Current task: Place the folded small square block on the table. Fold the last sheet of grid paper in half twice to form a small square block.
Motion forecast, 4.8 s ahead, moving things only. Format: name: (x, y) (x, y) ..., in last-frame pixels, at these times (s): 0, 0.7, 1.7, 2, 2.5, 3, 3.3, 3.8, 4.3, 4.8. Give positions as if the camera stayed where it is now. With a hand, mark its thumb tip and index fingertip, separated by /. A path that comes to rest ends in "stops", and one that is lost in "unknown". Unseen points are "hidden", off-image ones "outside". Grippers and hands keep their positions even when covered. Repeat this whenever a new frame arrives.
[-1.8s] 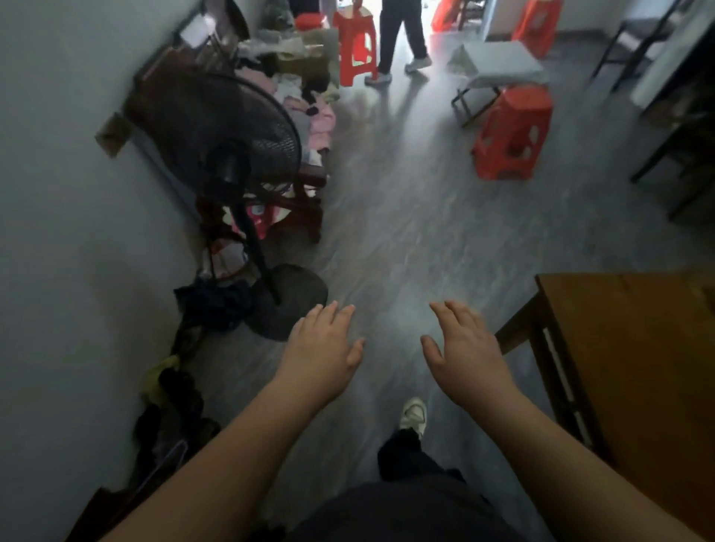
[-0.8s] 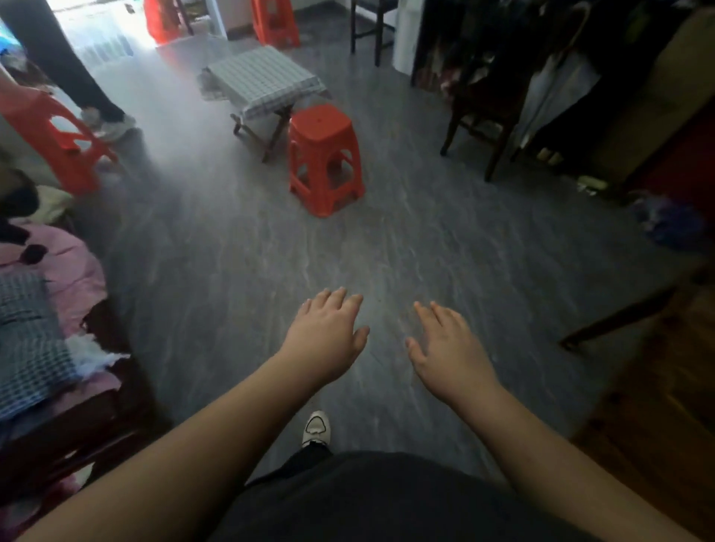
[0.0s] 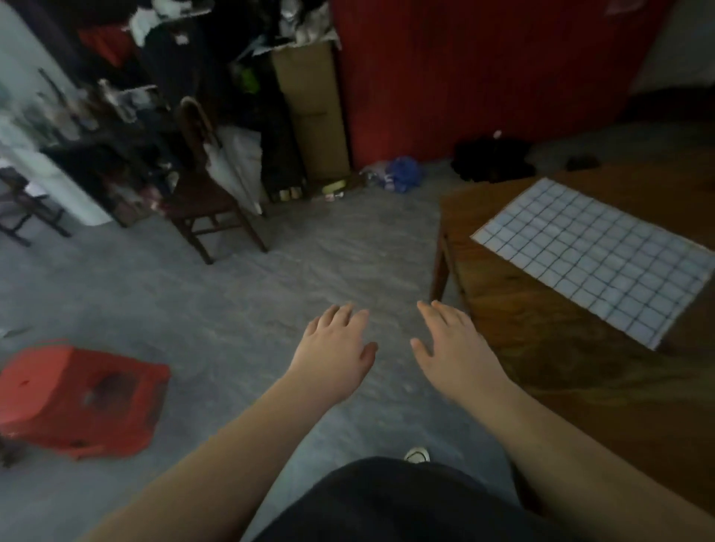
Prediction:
white grid-patterned paper sheet: (598, 257) (598, 257) (597, 263) (599, 273) (591, 276) (552, 291) (536, 284) (549, 264) (564, 283) (564, 276)
left hand: (374, 340)/(366, 304) (547, 271)/(560, 253) (529, 244)/(547, 246) (518, 266)/(549, 267) (489, 259)/(511, 256) (443, 267)/(469, 273) (446, 263)/(450, 266) (509, 224)/(517, 227) (567, 221)/(584, 222) (556, 238)/(584, 234)
right hand: (413, 335)/(423, 297) (584, 288)/(611, 280) (567, 296)/(595, 293) (567, 308)/(599, 306) (505, 321)/(529, 325) (487, 360)/(497, 349) (482, 351)/(482, 349) (576, 306)/(578, 308) (648, 299)/(645, 305) (583, 291)/(600, 291)

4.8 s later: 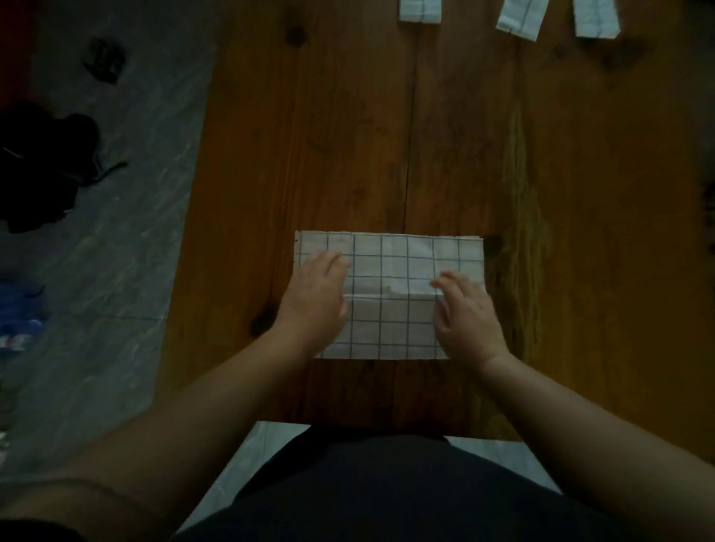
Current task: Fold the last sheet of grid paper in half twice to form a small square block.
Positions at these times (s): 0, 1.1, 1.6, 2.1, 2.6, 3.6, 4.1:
white grid-patterned paper sheet: (389, 296) (395, 305) (392, 301) (392, 303) (389, 300) (409, 324) (449, 419)
left hand: (342, 292)/(347, 252) (392, 400)/(385, 352) (336, 398)/(326, 351) (383, 392)/(382, 350) (383, 357)/(386, 347) (382, 348)/(387, 325) (453, 382)/(489, 401)
right hand: (435, 305)/(432, 279) (404, 405)/(400, 358) (450, 396)/(456, 353) (413, 397)/(404, 357) (414, 354)/(406, 349) (428, 366)/(420, 353) (490, 371)/(475, 326)

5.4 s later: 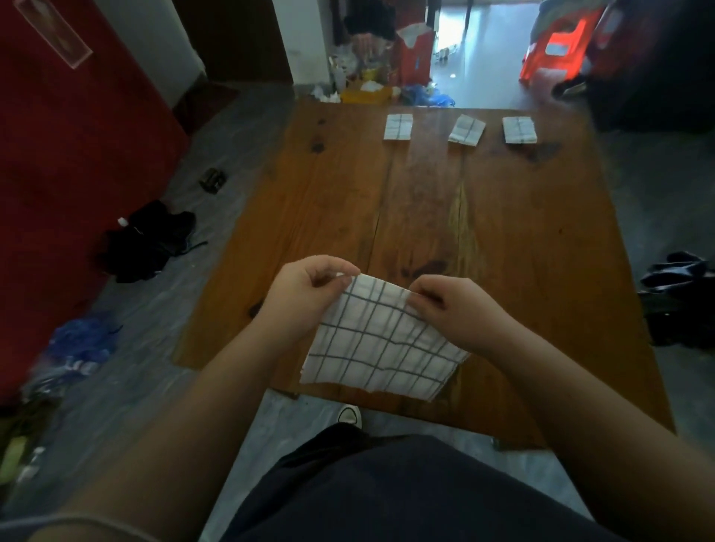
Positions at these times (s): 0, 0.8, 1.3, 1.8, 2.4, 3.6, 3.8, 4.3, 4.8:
white grid-patterned paper sheet: (380, 339) (317, 332) (320, 334) (324, 335) (324, 334) (315, 337) (311, 327) (288, 300) (270, 307)
left hand: (346, 276)/(358, 272) (286, 297)/(295, 280) (316, 332)/(322, 297) (302, 323)/(304, 293) (318, 324)/(323, 297) (324, 303)/(326, 301) (321, 296)/(323, 295) (282, 279)/(294, 256) (264, 281)/(270, 277)
right hand: (409, 298)/(404, 304) (353, 304)/(359, 287) (319, 328)/(328, 298) (354, 322)/(366, 298) (333, 326)/(344, 300) (325, 341)/(333, 322) (322, 331)/(333, 312) (299, 297)/(309, 277) (283, 293)/(282, 291)

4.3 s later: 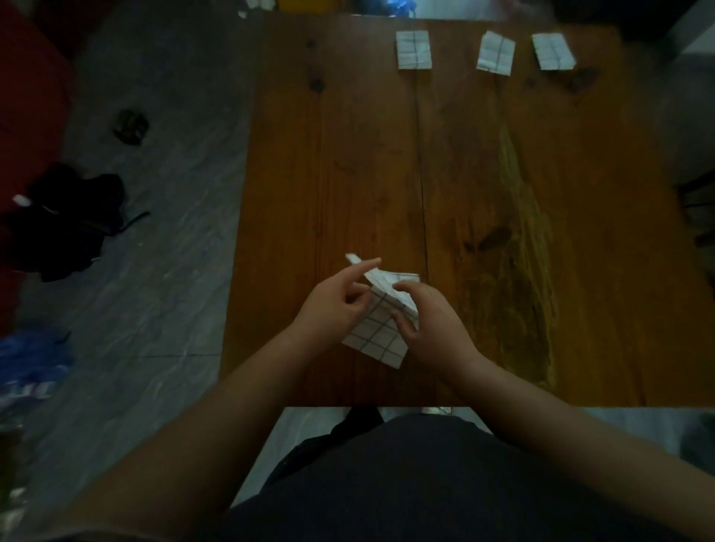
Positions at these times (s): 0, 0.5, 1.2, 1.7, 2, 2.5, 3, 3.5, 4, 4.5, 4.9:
white grid-patterned paper sheet: (382, 316) (370, 333) (375, 338) (377, 340) (377, 339) (374, 339) (375, 339) (380, 337) (376, 338) (376, 341) (376, 311)
left hand: (370, 293)/(378, 259) (356, 302)/(361, 295) (330, 299)/(331, 297) (333, 322)/(325, 297) (365, 361)/(366, 310) (354, 365)/(359, 311) (342, 365)/(347, 309) (377, 350)/(373, 309) (342, 349)/(341, 309) (340, 349)/(338, 304) (334, 312)/(309, 281)
right hand: (394, 311)/(396, 281) (380, 311)/(373, 307) (414, 313)/(412, 313) (420, 321)/(423, 298) (381, 357)/(377, 309) (387, 362)/(384, 307) (403, 366)/(404, 304) (384, 350)/(381, 307) (406, 334)/(406, 300) (374, 315)/(378, 307) (382, 296)/(380, 296)

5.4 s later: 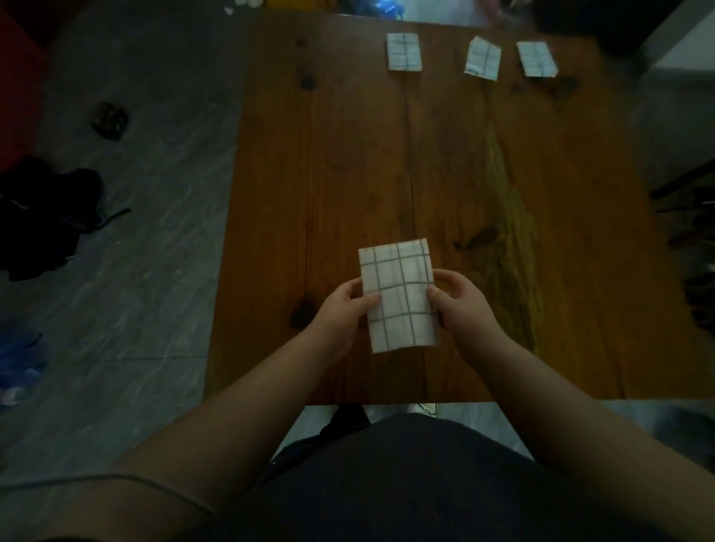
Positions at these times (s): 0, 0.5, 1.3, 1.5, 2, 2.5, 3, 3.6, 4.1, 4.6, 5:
white grid-patterned paper sheet: (398, 295) (398, 320) (375, 325) (374, 331) (393, 328) (470, 261) outside outside outside outside outside
left hand: (380, 294)/(369, 279) (370, 298)/(376, 290) (348, 293)/(350, 292) (348, 296)/(345, 295) (388, 292)/(390, 281) (475, 195)/(476, 197) outside outside outside outside outside
right hand: (426, 287)/(429, 271) (429, 303)/(423, 293) (408, 305)/(403, 307) (403, 310)/(399, 312) (416, 289)/(410, 289) (509, 214)/(496, 228) outside outside outside outside outside

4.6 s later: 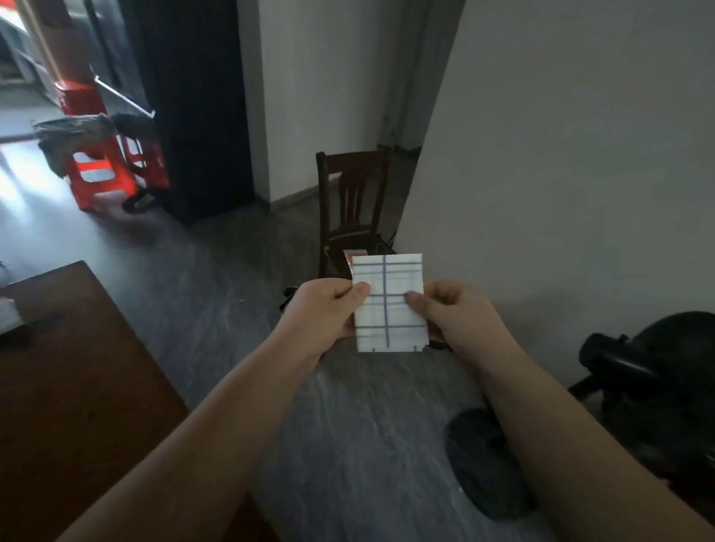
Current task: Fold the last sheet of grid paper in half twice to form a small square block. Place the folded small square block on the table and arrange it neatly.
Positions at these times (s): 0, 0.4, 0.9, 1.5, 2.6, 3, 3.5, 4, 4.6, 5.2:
white grid-patterned paper sheet: (389, 303) (370, 256) (366, 198) (236, 146) (49, 67) outside outside outside outside outside
left hand: (363, 286)/(373, 292) (351, 264)/(359, 270) (360, 214)/(365, 217) (229, 158)/(236, 162) (35, 68)/(35, 70) outside outside outside outside outside
right hand: (405, 293)/(405, 296) (382, 247)/(378, 254) (379, 202)/(379, 200) (251, 143)/(247, 146) (61, 63)/(59, 66) outside outside outside outside outside

